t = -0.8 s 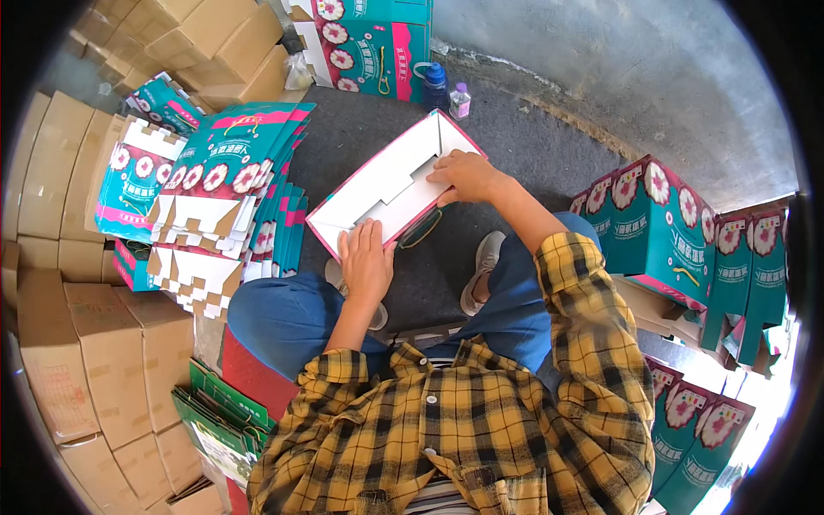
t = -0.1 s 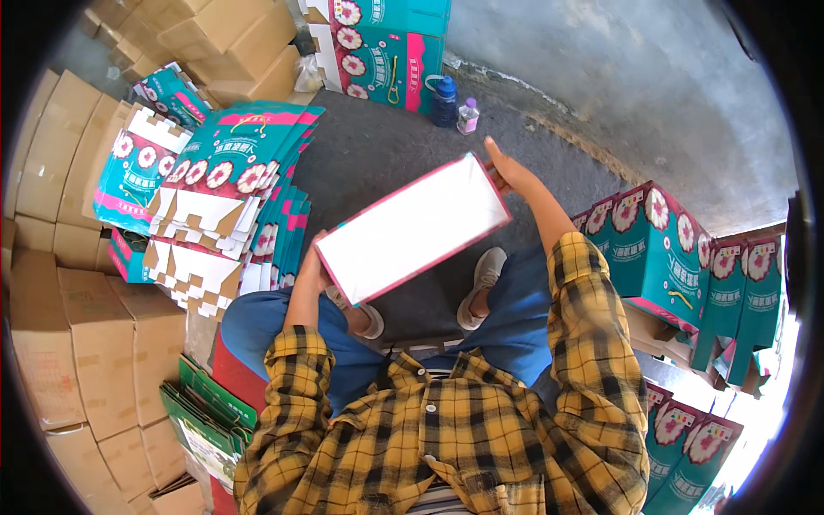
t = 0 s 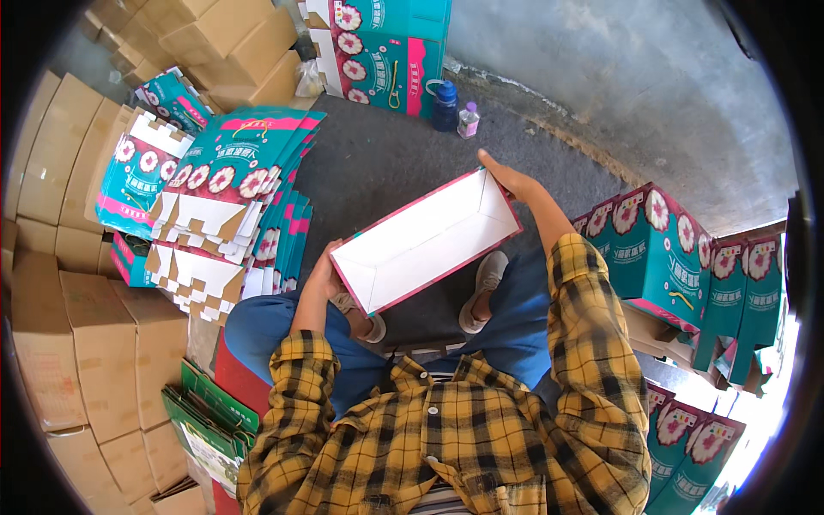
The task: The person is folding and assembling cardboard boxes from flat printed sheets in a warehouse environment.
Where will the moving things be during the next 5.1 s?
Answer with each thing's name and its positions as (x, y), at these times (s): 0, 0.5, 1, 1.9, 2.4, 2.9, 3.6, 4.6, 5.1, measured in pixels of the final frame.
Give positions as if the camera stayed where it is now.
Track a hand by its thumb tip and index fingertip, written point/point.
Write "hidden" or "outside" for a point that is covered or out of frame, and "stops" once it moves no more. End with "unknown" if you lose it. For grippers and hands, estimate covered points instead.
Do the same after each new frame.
teal and pink printed cardboard gift box: (425, 241) (361, 153) (414, 221) (412, 223) (415, 229) (420, 230) (422, 234) (413, 236) (418, 226)
left hand: (332, 235)/(353, 239) (280, 224)/(287, 207) (333, 239)/(335, 235) (337, 225)/(334, 222) (368, 241)/(356, 235) (363, 245)/(354, 241) (353, 241)/(349, 237) (377, 261)/(351, 236) (355, 240)/(357, 245)
right hand: (474, 149)/(473, 176) (492, 144)/(478, 140) (488, 189)/(483, 188) (461, 158)/(484, 158) (465, 183)/(473, 188) (482, 175)/(482, 176) (474, 215)/(464, 172) (476, 243)/(482, 230) (456, 206)/(477, 196)

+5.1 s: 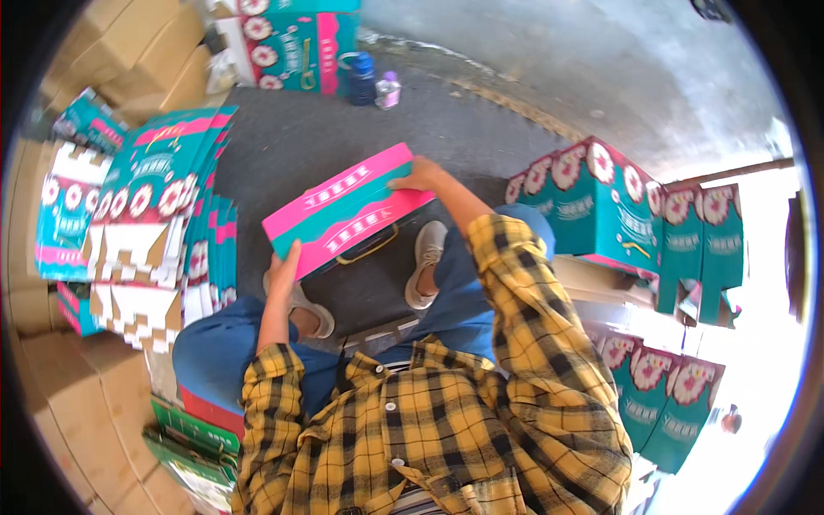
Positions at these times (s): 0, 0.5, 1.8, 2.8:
teal and pink printed cardboard gift box: (348, 212) (408, 143) (649, 215) (640, 247)
left hand: (286, 236)/(290, 240) (309, 215)/(295, 197) (583, 266)/(592, 225) (293, 238)/(286, 222)
right hand: (387, 183)/(408, 168) (456, 140)/(506, 95) (648, 301)/(656, 303) (486, 240)/(477, 216)

